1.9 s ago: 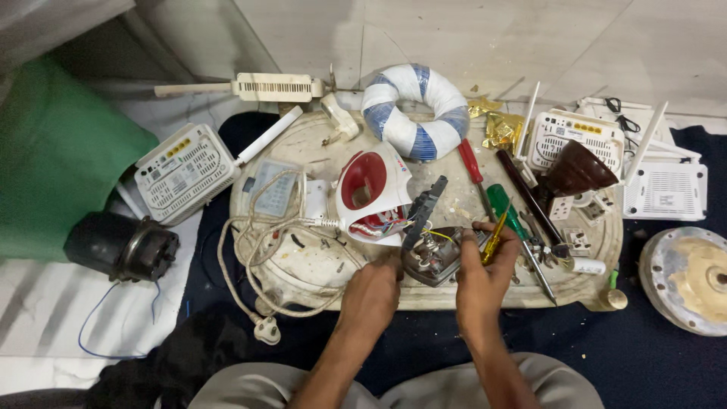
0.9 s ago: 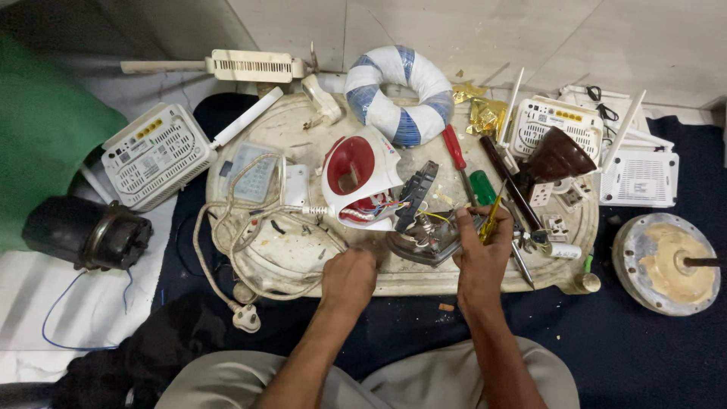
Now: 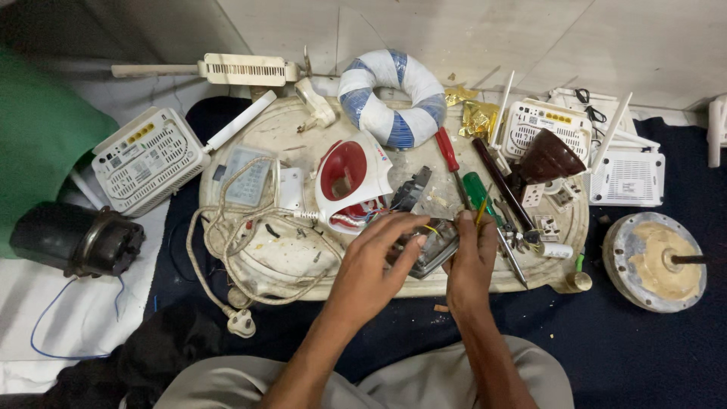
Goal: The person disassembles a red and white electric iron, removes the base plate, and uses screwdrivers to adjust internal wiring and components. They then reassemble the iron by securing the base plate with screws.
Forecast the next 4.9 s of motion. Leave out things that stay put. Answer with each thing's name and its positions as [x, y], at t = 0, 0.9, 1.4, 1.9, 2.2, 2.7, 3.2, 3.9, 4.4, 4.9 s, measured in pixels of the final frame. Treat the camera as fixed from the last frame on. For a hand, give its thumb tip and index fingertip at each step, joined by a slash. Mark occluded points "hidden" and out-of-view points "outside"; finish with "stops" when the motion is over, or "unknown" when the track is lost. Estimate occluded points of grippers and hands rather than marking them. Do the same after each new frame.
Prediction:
metal iron base plate: [429, 247] [419, 262] [423, 260] [422, 261] [420, 261] [418, 257] [423, 254] [422, 247] stops
dark grey plastic iron cover: [410, 191] [410, 191] [410, 191] [410, 191] [410, 191] [410, 191] [410, 191] [410, 191] [399, 176] [389, 183]
small yellow screwdriver: [482, 212] [465, 227] [463, 229] [463, 229] [460, 229] [457, 230] [459, 227] stops
left hand: [421, 241]/[423, 217] [416, 234]/[414, 223] [416, 239]/[413, 225] [417, 240]/[413, 226] [415, 239]/[412, 225] [406, 235]/[419, 219] [410, 239]/[421, 216] [396, 224]/[406, 202] [390, 228]/[391, 205] [398, 243]/[407, 213]
right hand: [468, 216]/[462, 218] [435, 233]/[448, 227] [443, 227]/[451, 227] [451, 225]/[450, 227] [448, 224]/[444, 226] [442, 226]/[438, 218] [451, 219]/[440, 213] [456, 215]/[439, 208] [463, 212]/[441, 203] [462, 217]/[443, 204]

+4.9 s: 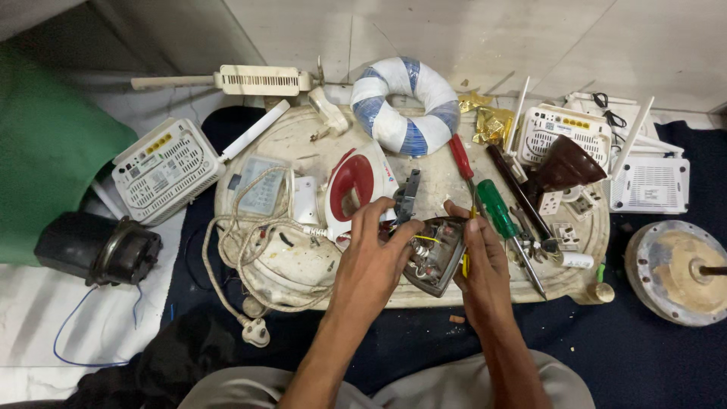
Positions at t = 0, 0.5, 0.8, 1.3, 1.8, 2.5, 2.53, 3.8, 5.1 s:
metal iron base plate: [434, 253] [432, 242] [434, 236] [434, 236] [436, 239] [434, 238] [433, 239] [436, 239] [437, 230]
left hand: [409, 253]/[418, 223] [400, 244]/[410, 224] [393, 241]/[412, 216] [393, 238]/[408, 220] [420, 250]/[407, 232] [421, 245]/[405, 234] [420, 244]/[404, 234] [414, 246]/[411, 223] [440, 269]/[434, 257]
right hand: [474, 226]/[454, 213] [439, 245]/[451, 220] [452, 239]/[453, 230] [456, 238]/[465, 241] [455, 240]/[459, 242] [451, 243]/[457, 244] [450, 243]/[456, 243] [453, 243]/[453, 240] [464, 236]/[465, 243]

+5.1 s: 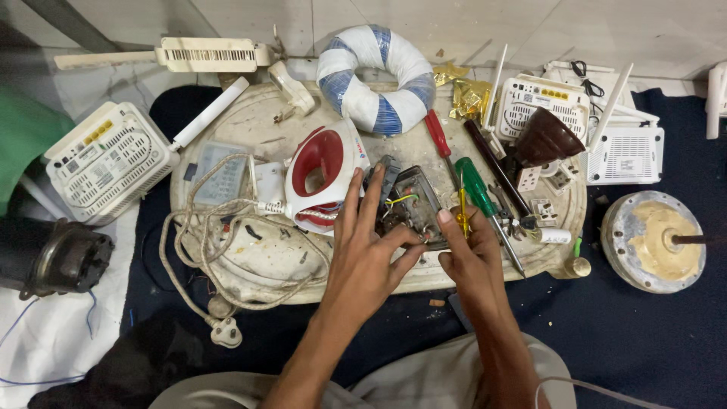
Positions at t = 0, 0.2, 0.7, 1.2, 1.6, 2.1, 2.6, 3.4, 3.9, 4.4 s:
metal iron base plate: [416, 209] [423, 209] [422, 207] [420, 207] [420, 199] [421, 193] [408, 215] [386, 258] stops
small yellow screwdriver: [462, 209] [469, 208] [472, 209] [461, 231] [465, 231] [459, 231] [465, 215] [432, 243] stops
left hand: [420, 252]/[414, 239] [404, 248]/[391, 234] [405, 258]/[397, 234] [397, 240]/[393, 230] [375, 226]/[372, 189] [381, 264]/[377, 259] [326, 208]/[335, 201] [363, 228]/[327, 202] [336, 207]/[303, 215] [322, 204]/[329, 214]
right hand: [445, 215]/[446, 221] [451, 211]/[449, 218] [457, 212]/[451, 211] [416, 238]/[436, 216] [429, 226]/[444, 221] [433, 217]/[442, 215] [446, 214]/[451, 207] [421, 234]/[417, 241] [415, 241]/[417, 243] [415, 241]/[419, 245]

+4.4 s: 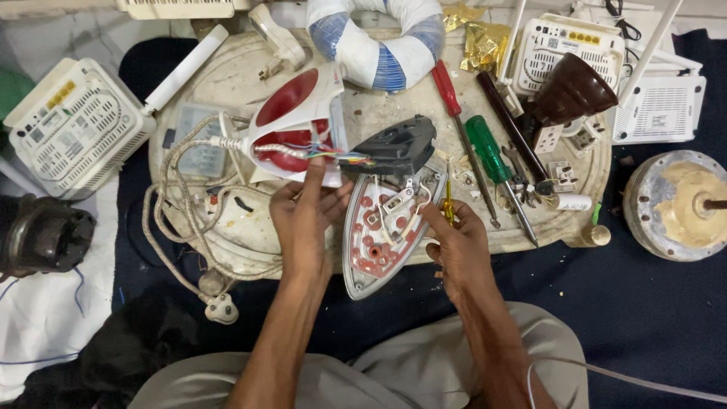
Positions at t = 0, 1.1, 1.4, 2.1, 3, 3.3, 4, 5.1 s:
red and white iron body: [295, 125] [311, 131] [316, 127] [315, 144] stops
metal iron base plate: [387, 223] [378, 235] [372, 240] [390, 225] [383, 248] [346, 239] [369, 256] [358, 248]
small yellow screwdriver: [448, 204] [439, 215] [443, 220] [442, 184] [429, 239] [385, 229] [378, 215] [318, 233]
left hand: [318, 162]/[327, 173] [344, 169]/[340, 169] [352, 179]/[343, 219] [380, 257]/[373, 207] [366, 242]/[375, 208] [400, 286]/[421, 241] [389, 220]/[383, 200] [319, 230]/[310, 217]
right hand: [424, 203]/[428, 207] [410, 216]/[417, 225] [412, 226]/[433, 233] [410, 189]/[431, 188] [434, 203]/[410, 210] [415, 210]/[395, 216] [385, 248]/[383, 230] [404, 261]/[399, 238]

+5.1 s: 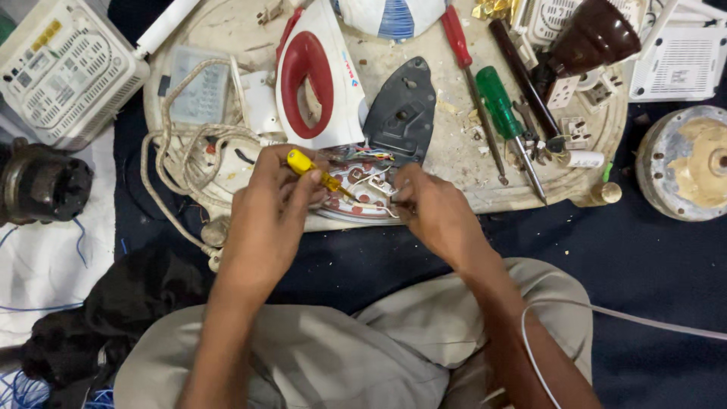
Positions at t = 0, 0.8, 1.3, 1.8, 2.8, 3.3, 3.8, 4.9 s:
metal iron base plate: [358, 193] [354, 174] [355, 178] [353, 177] [313, 168] [329, 177] [325, 172] [332, 176]
small yellow screwdriver: [315, 174] [345, 168] [338, 165] [350, 173] hidden hidden hidden hidden
left hand: [316, 170]/[306, 156] [345, 180]/[340, 158] [340, 177]/[333, 152] [345, 188]/[341, 170] [359, 202]/[354, 189] [356, 226]/[355, 211] [362, 213]/[361, 199] [372, 218]/[367, 205]
right hand: [406, 210]/[402, 186] [358, 213]/[362, 187] [357, 213]/[361, 187] [361, 212]/[363, 191] [361, 204]/[366, 189] [361, 203]/[369, 175] [363, 204]/[369, 183] [360, 204]/[368, 185]

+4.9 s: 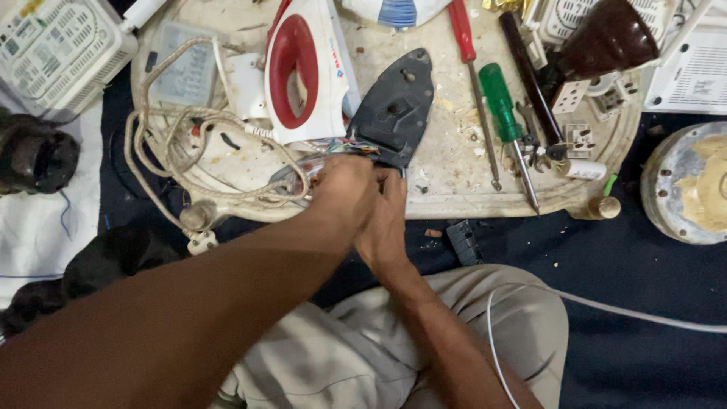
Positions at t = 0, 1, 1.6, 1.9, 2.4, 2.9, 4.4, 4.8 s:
metal iron base plate: [309, 174] [310, 169] [312, 177] [311, 176] [294, 176] [346, 187] [282, 173] [279, 172]
left hand: [352, 218]/[350, 204] [353, 215]/[354, 204] [359, 227]/[360, 216] [360, 222]/[360, 213] [349, 206]/[347, 198] [323, 195]/[321, 191] [331, 195]/[332, 187] [344, 197]/[341, 190]

